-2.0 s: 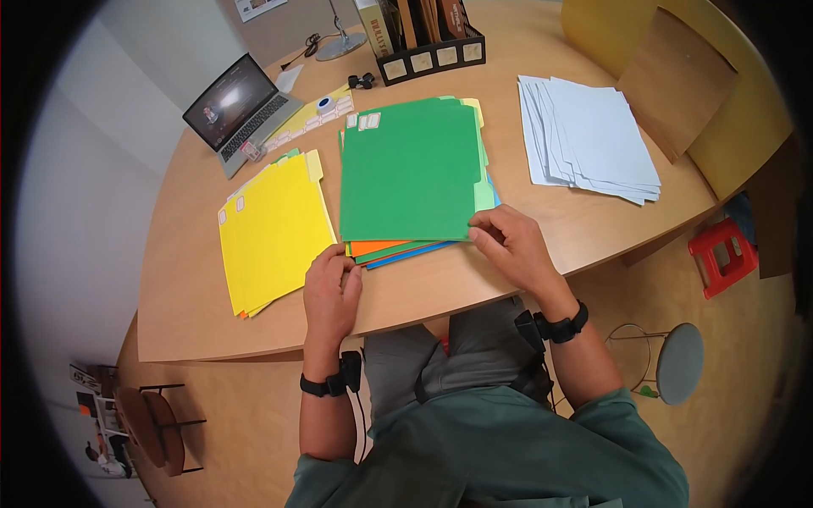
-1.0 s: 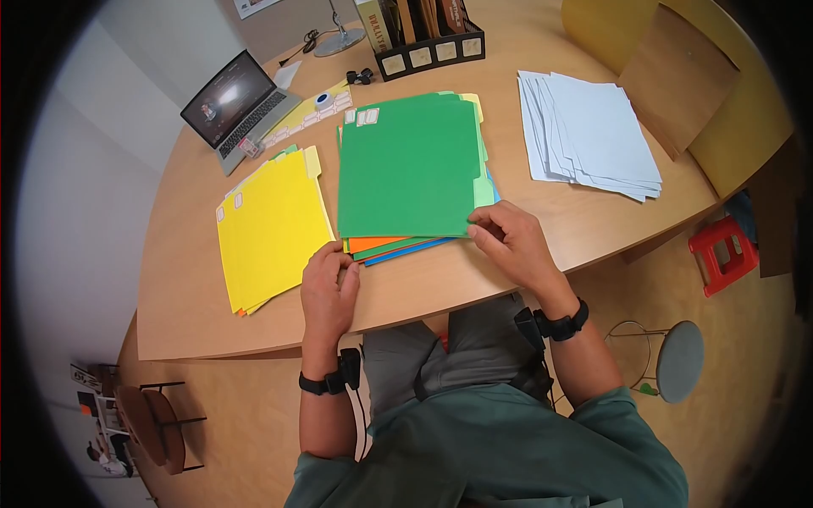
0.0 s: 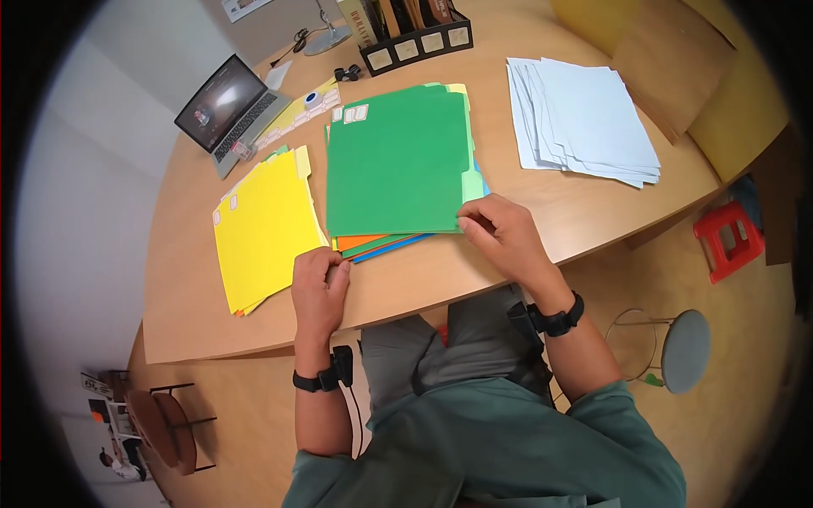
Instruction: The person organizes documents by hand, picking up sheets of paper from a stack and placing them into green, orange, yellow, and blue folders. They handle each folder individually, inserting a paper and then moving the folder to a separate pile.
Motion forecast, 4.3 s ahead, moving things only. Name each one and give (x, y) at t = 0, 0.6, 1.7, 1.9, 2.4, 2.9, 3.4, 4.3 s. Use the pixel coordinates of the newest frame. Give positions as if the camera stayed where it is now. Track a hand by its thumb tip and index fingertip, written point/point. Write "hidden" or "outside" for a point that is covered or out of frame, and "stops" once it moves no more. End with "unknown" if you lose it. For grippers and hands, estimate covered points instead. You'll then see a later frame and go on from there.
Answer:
green file folder: (396, 163) (396, 163) (367, 189) (368, 189) (369, 194) (365, 197) (359, 199) (309, 211)
white sheet of paper: (597, 114) (597, 114) (597, 114) (597, 114) (597, 114) (584, 103) (436, 92) (353, 190)
left hand: (343, 264)/(339, 261) (342, 257)/(333, 245) (301, 240)/(312, 238) (314, 252)/(327, 261) (314, 258)/(326, 270) (315, 260)/(324, 273) (311, 261)/(320, 274) (313, 262)/(321, 267)
right hand: (465, 222)/(465, 217) (461, 224)/(463, 217) (462, 227)/(462, 186) (477, 216)/(475, 186) (580, 167)/(586, 130) (591, 145)/(592, 133) (449, 157)/(439, 147) (339, 266)/(342, 243)

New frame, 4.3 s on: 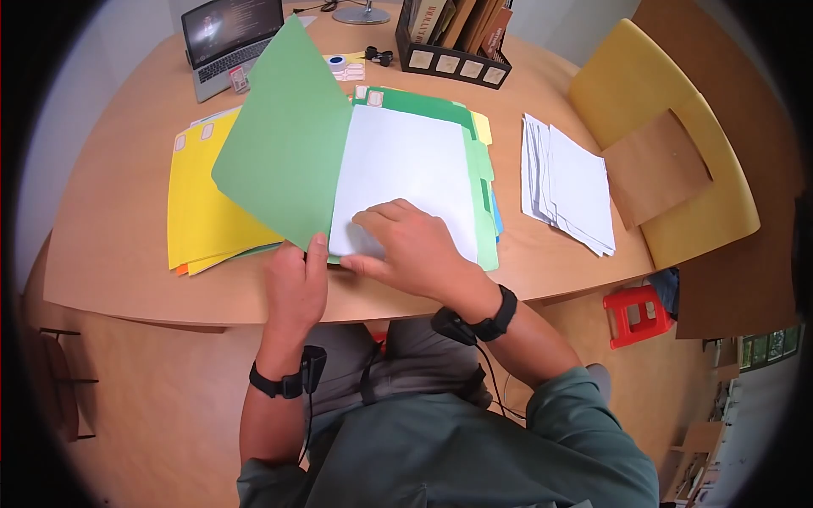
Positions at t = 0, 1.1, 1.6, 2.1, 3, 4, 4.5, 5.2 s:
green file folder: (324, 175) (412, 201) (287, 131) (262, 169) (266, 158) stops
white sheet of paper: (579, 184) (579, 184) (579, 184) (579, 184) (579, 184) (579, 184) (578, 181) (504, 160)
left hand: (319, 235)/(316, 243) (335, 247)/(334, 223) (209, 202)/(219, 186) (262, 241)/(247, 205) (367, 260)/(351, 270) (356, 265)/(350, 268) (357, 261)/(351, 263) (377, 234)/(375, 208)
right hand: (356, 249)/(364, 224) (480, 244)/(486, 228) (485, 244)/(490, 229) (487, 245)/(491, 232) (485, 248)/(491, 235) (565, 214)/(579, 189) (573, 207)/(574, 203) (505, 194)/(509, 196)

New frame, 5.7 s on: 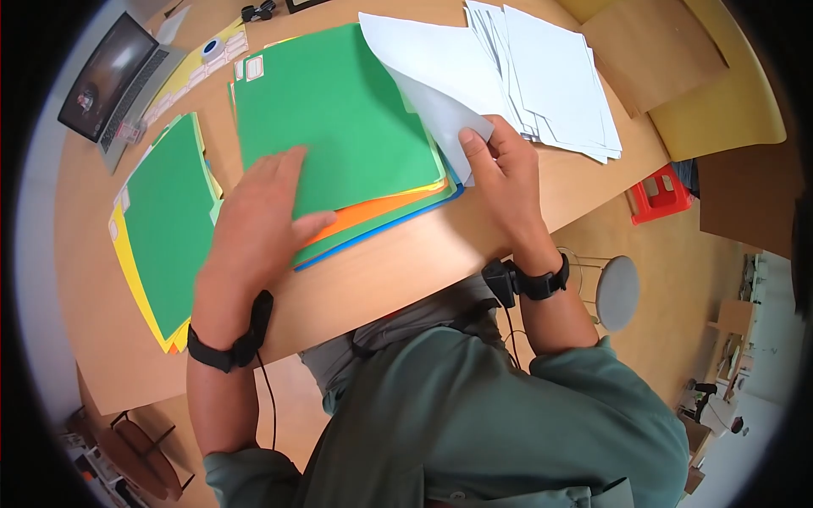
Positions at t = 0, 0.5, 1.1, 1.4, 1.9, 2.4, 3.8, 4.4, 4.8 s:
green file folder: (333, 124) (327, 112) (308, 109) (324, 152) (314, 136) (319, 136) (300, 155) (248, 179) (202, 206)
white sheet of paper: (438, 79) (457, 81) (484, 74) (438, 74) (438, 79) (438, 84) (439, 83) (358, 63) (294, 112)
left hand: (318, 215)/(299, 150) (308, 209)/(283, 182) (288, 223)/(272, 218) (296, 266)/(282, 261) (379, 216)/(354, 151) (388, 213)/(374, 155) (240, 215)/(240, 215) (216, 269)/(235, 272) (226, 274)/(237, 272)
right hand: (463, 132)/(464, 133) (490, 120)/(485, 119) (529, 93)/(523, 87) (478, 121)/(467, 96) (433, 162)/(424, 138) (436, 163)/(428, 136) (435, 166)/(426, 142) (369, 147)/(337, 120) (281, 212)/(256, 208)

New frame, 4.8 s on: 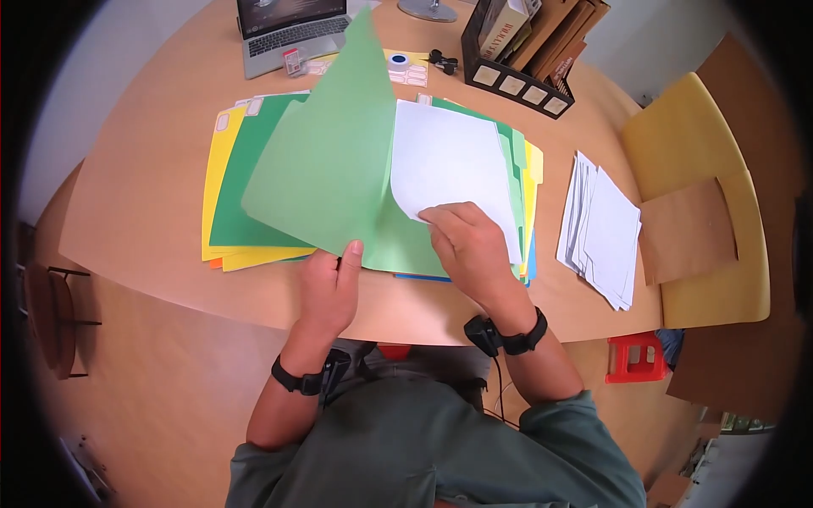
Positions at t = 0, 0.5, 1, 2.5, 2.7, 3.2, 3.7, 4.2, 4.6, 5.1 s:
green file folder: (362, 178) (358, 180) (367, 178) (412, 146) (310, 157) (350, 166) stops
green file folder: (476, 113) (476, 113) (476, 113) (476, 113) (476, 113) (476, 113) (476, 113) (476, 113) (476, 113) (451, 187)
white sheet of paper: (451, 165) (446, 182) (451, 189) hidden hidden hidden hidden hidden hidden hidden
left hand: (355, 241)/(354, 246) (359, 243)/(357, 245) (360, 240)/(359, 243) (311, 212)/(317, 205) (223, 220)/(219, 208) (338, 256)/(339, 249) (418, 266)/(420, 227) (419, 268)/(415, 227) unknown
right hand: (436, 229)/(424, 214) (414, 252)/(402, 234) (405, 267)/(405, 240) (513, 260)/(518, 244) (514, 261)/(519, 244) (574, 257)/(581, 240) (560, 262)/(568, 238) (526, 263)/(538, 234) (518, 265)/(532, 235) (536, 251)/(538, 230)

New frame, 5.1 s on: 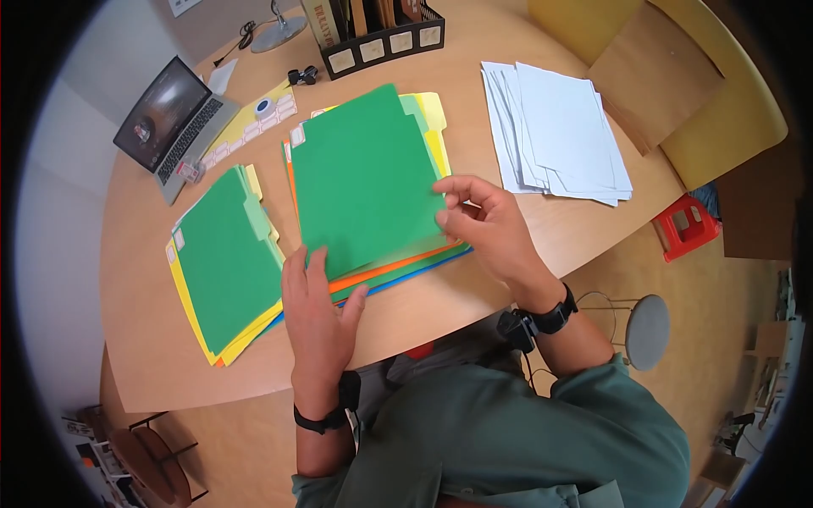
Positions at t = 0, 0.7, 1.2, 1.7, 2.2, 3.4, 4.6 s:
green file folder: (368, 184) (345, 214) (345, 217) (347, 218) (300, 227) (383, 204) (385, 213)
white sheet of paper: (563, 124) (563, 124) (565, 116) (536, 120) (391, 179) hidden hidden
left hand: (353, 287)/(321, 250) (301, 292)/(302, 287) (297, 297)/(304, 299) (300, 299)/(303, 295) (315, 300)/(311, 292) (333, 299)/(320, 281) (327, 294)/(314, 281)
right hand: (439, 218)/(433, 192) (548, 172)/(551, 139) (542, 163)/(550, 138) (560, 139)/(555, 122) (392, 256)/(368, 234) (466, 205)/(461, 193) (459, 223)/(459, 201)

